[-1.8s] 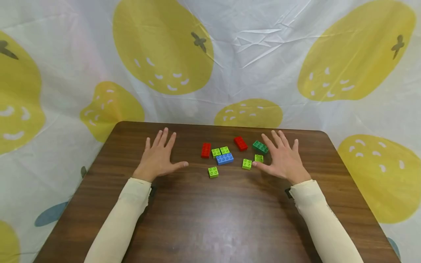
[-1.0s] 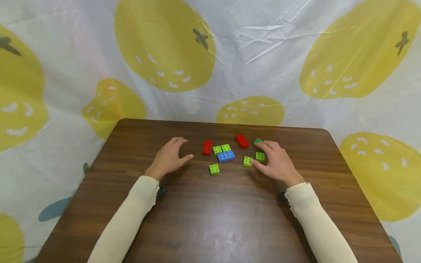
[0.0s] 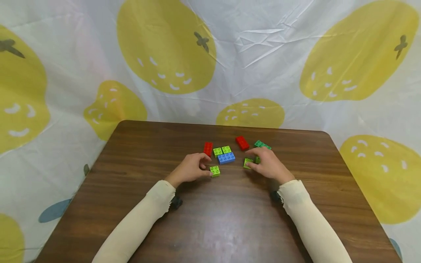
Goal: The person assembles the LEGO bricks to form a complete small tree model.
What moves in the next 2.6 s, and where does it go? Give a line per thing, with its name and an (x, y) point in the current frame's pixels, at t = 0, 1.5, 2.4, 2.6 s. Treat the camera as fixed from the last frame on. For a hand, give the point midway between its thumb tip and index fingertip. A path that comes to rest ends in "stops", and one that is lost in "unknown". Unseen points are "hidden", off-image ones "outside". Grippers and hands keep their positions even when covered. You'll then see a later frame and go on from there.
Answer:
lime green square brick: (214, 171) (222, 174) (223, 180) (223, 181)
lime green square brick: (247, 164) (241, 163) (228, 174) (225, 175)
left hand: (214, 166) (223, 172) (224, 176) (224, 176)
right hand: (246, 158) (240, 162) (227, 172) (225, 173)

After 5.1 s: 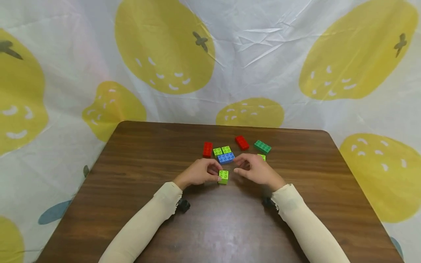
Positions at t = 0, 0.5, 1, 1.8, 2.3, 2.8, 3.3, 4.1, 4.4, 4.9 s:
lime green square brick: (262, 157) (262, 157) (260, 159) (257, 157) (244, 159) (232, 167) (224, 172) stops
left hand: (223, 173) (223, 173) (223, 173) (223, 173) (223, 173) (223, 173) (222, 173) (223, 173) (222, 172) (214, 156)
right hand: (235, 164) (253, 152) (258, 155) (255, 154) (242, 157) (231, 166) (224, 171) stops

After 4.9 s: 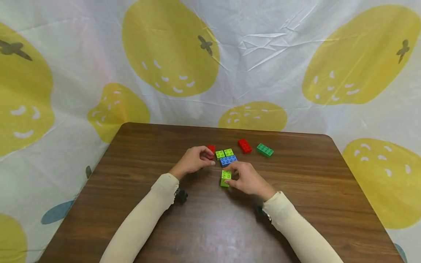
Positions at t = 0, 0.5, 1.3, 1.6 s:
left hand: (216, 158) (214, 150) (214, 151) unknown

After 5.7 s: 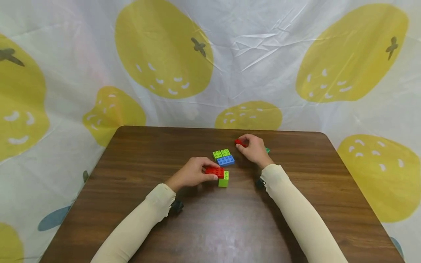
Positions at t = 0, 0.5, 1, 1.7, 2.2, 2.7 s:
red rectangular brick: (239, 143) (239, 144) (242, 145) (239, 153) (235, 166) (233, 174)
right hand: (238, 142) (240, 142) (240, 144) (236, 152) (231, 164) (229, 171)

